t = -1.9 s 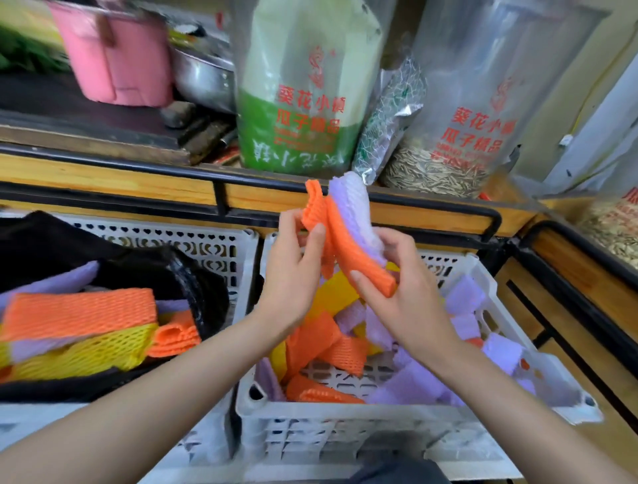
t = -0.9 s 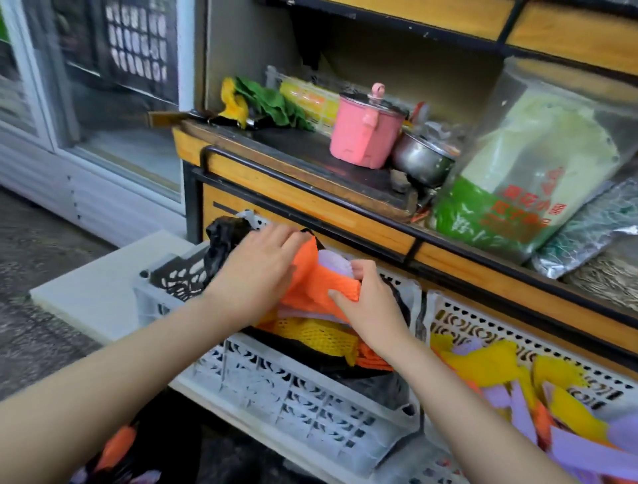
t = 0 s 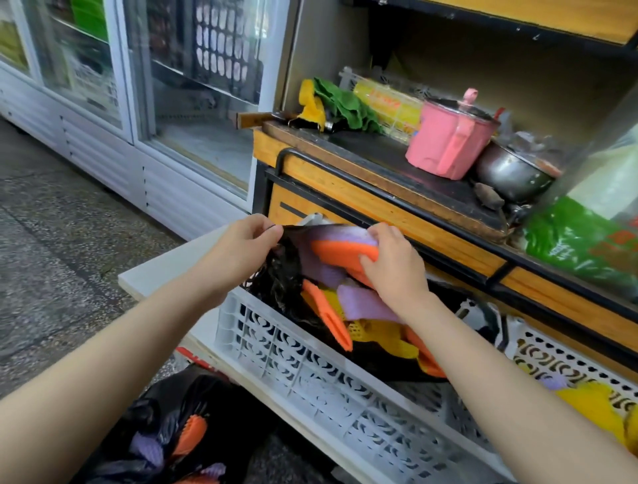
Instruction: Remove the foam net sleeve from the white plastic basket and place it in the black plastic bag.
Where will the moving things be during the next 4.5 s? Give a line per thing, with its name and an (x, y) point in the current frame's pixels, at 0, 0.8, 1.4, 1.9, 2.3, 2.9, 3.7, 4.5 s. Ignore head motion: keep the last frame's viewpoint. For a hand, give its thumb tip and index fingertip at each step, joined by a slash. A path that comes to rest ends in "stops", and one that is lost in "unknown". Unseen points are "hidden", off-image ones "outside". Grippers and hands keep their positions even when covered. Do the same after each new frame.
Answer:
black plastic bag: (364, 304) (358, 294) (363, 302) (366, 295) (388, 315) (342, 309) stops
bunch of orange, purple and white foam sleeves: (341, 254) (323, 290) (320, 289) (363, 314) stops
stack of orange and purple foam sleeves: (547, 445) (547, 445) (547, 445) (547, 445) (547, 445) (547, 445) (566, 434) (626, 408)
left hand: (280, 225)/(280, 244) (266, 222)/(270, 236) (289, 238)/(292, 250) (329, 240)/(332, 253) (355, 234)/(351, 236) (608, 399)/(607, 390) (550, 398)/(553, 376) (612, 409)/(608, 393)
right hand: (364, 250)/(368, 227) (340, 339)/(329, 308) (323, 311)/(318, 305) (460, 285)/(462, 301) (524, 285)/(522, 299) (627, 412)/(636, 388) (581, 431)/(587, 439) outside

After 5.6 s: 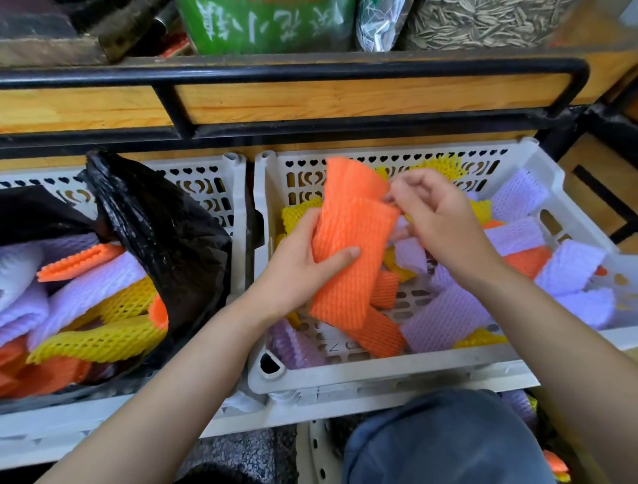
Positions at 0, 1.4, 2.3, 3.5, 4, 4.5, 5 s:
black plastic bag: (105, 279) (105, 279) (105, 279) (105, 279) (105, 279) (101, 285) (7, 323)
stack of orange and purple foam sleeves: (351, 245) (427, 251) (283, 190) outside hidden outside (127, 275)
orange foam net sleeve: (383, 289) (383, 289) (351, 301) (150, 135) outside outside hidden
left hand: (360, 244)/(343, 209) (335, 237)/(342, 225) (296, 216)/(256, 171) outside unknown
right hand: (385, 182)/(381, 185) (440, 225)/(444, 203) (353, 317)/(346, 276) (250, 143)/(233, 123) outside (127, 218)/(147, 170) (98, 174)/(104, 219)

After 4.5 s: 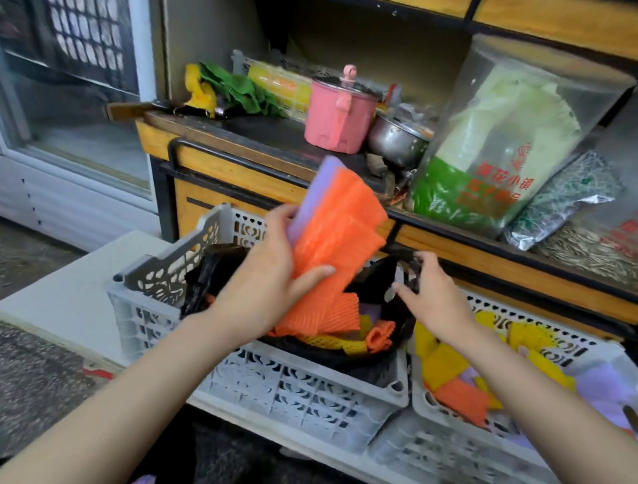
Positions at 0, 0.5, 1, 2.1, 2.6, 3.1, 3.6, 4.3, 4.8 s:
black plastic bag: (299, 304) (280, 303) (269, 303) (290, 315) stops
stack of orange and purple foam sleeves: (329, 245) (353, 307) (348, 310) (337, 331) stops
bunch of purple, orange and yellow foam sleeves: hidden hidden hidden (575, 411) (595, 441) (581, 397) (534, 359) (520, 365) (525, 355)
left hand: (345, 271)/(314, 206) (343, 312)/(353, 278) (348, 323)/(332, 325) (569, 405)/(574, 378) (576, 407)/(569, 396) (583, 367)/(578, 375) (556, 369)/(544, 354) (539, 365)/(515, 352) (557, 365)/(526, 350)
right hand: (396, 283)/(408, 265) (423, 266)/(423, 285) (436, 266)/(437, 265) (634, 468)/outside outside outside (594, 409)/(601, 388) (588, 386)/(596, 376) (582, 396)/(578, 381)

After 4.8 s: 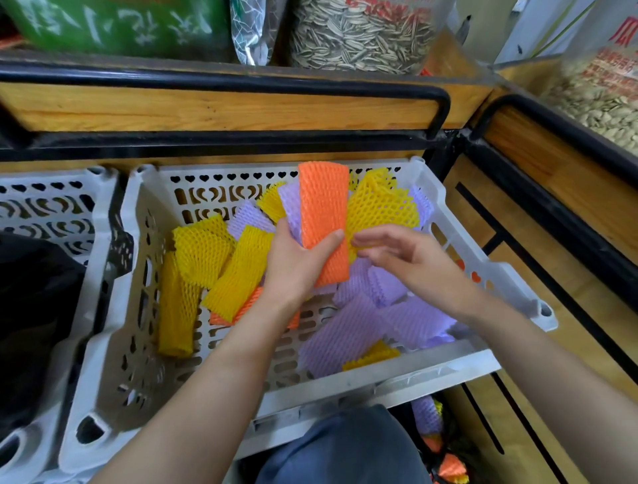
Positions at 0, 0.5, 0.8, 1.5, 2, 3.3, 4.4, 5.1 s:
black plastic bag: (35, 324) (35, 324) (35, 324) (35, 324) (35, 324) (35, 324) outside outside
bunch of purple, orange and yellow foam sleeves: (324, 222) (323, 219) (319, 220) (193, 161) hidden outside outside outside
left hand: (339, 228)/(311, 221) (335, 226)/(308, 217) (330, 227)/(303, 220) (200, 193)/(123, 193) unknown
right hand: (369, 254)/(358, 240) (412, 335)/(398, 318) (402, 254)/(419, 260) (235, 177)/(229, 136) unknown

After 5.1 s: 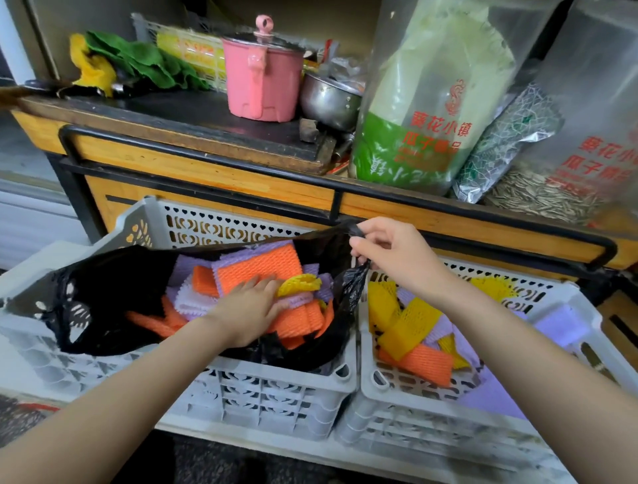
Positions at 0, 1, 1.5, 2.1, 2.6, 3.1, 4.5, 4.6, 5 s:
stack of yellow, purple and orange foam sleeves: hidden (424, 315) (466, 317) (448, 292) (432, 298) (473, 292) (421, 190) (374, 162) (190, 206)
left hand: (286, 301)/(282, 276) (431, 339)/(414, 309) (431, 297)/(430, 296) (456, 298)/(447, 286) (448, 297)/(437, 286) (478, 298)/(461, 284) (439, 198)/(396, 174) (392, 168)/(354, 142) (183, 190)/(179, 171)
right hand: (350, 237)/(346, 237) (493, 397)/(482, 352) (526, 332)/(528, 322) (481, 332)/(491, 305) (490, 331)/(494, 316) (477, 287)/(485, 283) (430, 211)/(426, 207) (397, 182)/(394, 189) (221, 205)/(236, 229)

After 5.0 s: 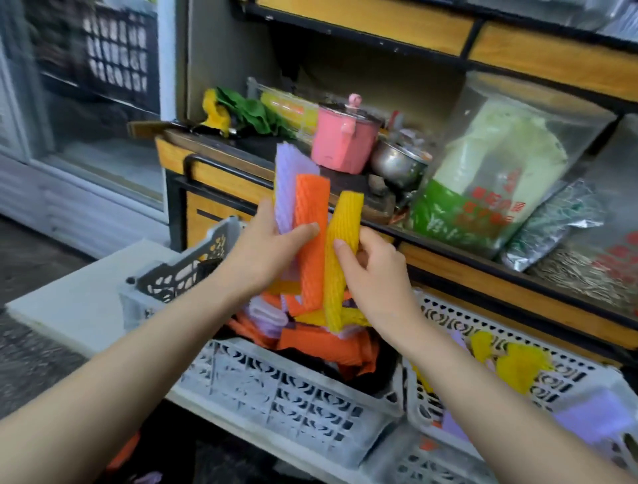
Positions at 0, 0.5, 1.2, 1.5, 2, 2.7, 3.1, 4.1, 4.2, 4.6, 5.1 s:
black plastic bag: (304, 329) (304, 329) (304, 329) (304, 329) (317, 320) (316, 311) (317, 314) (283, 322) stops
stack of yellow, purple and orange foam sleeves: (313, 234) (287, 274) (290, 269) (304, 272) (282, 299) (263, 299) (271, 300) (286, 300) stops
purple foam net sleeve: (471, 423) (471, 423) (471, 423) (471, 423) (471, 423) (471, 423) (471, 423) (471, 423) (469, 432) (460, 400) (500, 364)
purple foam net sleeve: (499, 394) (499, 394) (499, 394) (499, 394) (499, 394) (499, 394) (499, 394) (499, 394) (501, 392) (500, 387) (519, 357)
left hand: (320, 224)/(304, 208) (275, 266)/(257, 242) (271, 245)/(268, 244) (263, 264)/(259, 239) (211, 255)/(209, 263) (199, 252)/(201, 263) (240, 262)/(241, 267) (462, 393)/(449, 372) (463, 403)/(444, 383) (458, 388)/(451, 382) (473, 342)/(482, 350)
right hand: (335, 237)/(340, 256) (340, 266)/(344, 256) (286, 264)/(300, 249) (303, 272)/(324, 248) (290, 301)/(278, 268) (270, 300)/(260, 274) (286, 308)/(269, 280) (502, 412)/(516, 396) (492, 409)/(505, 393) (493, 399)/(500, 383) (515, 375)/(516, 354)

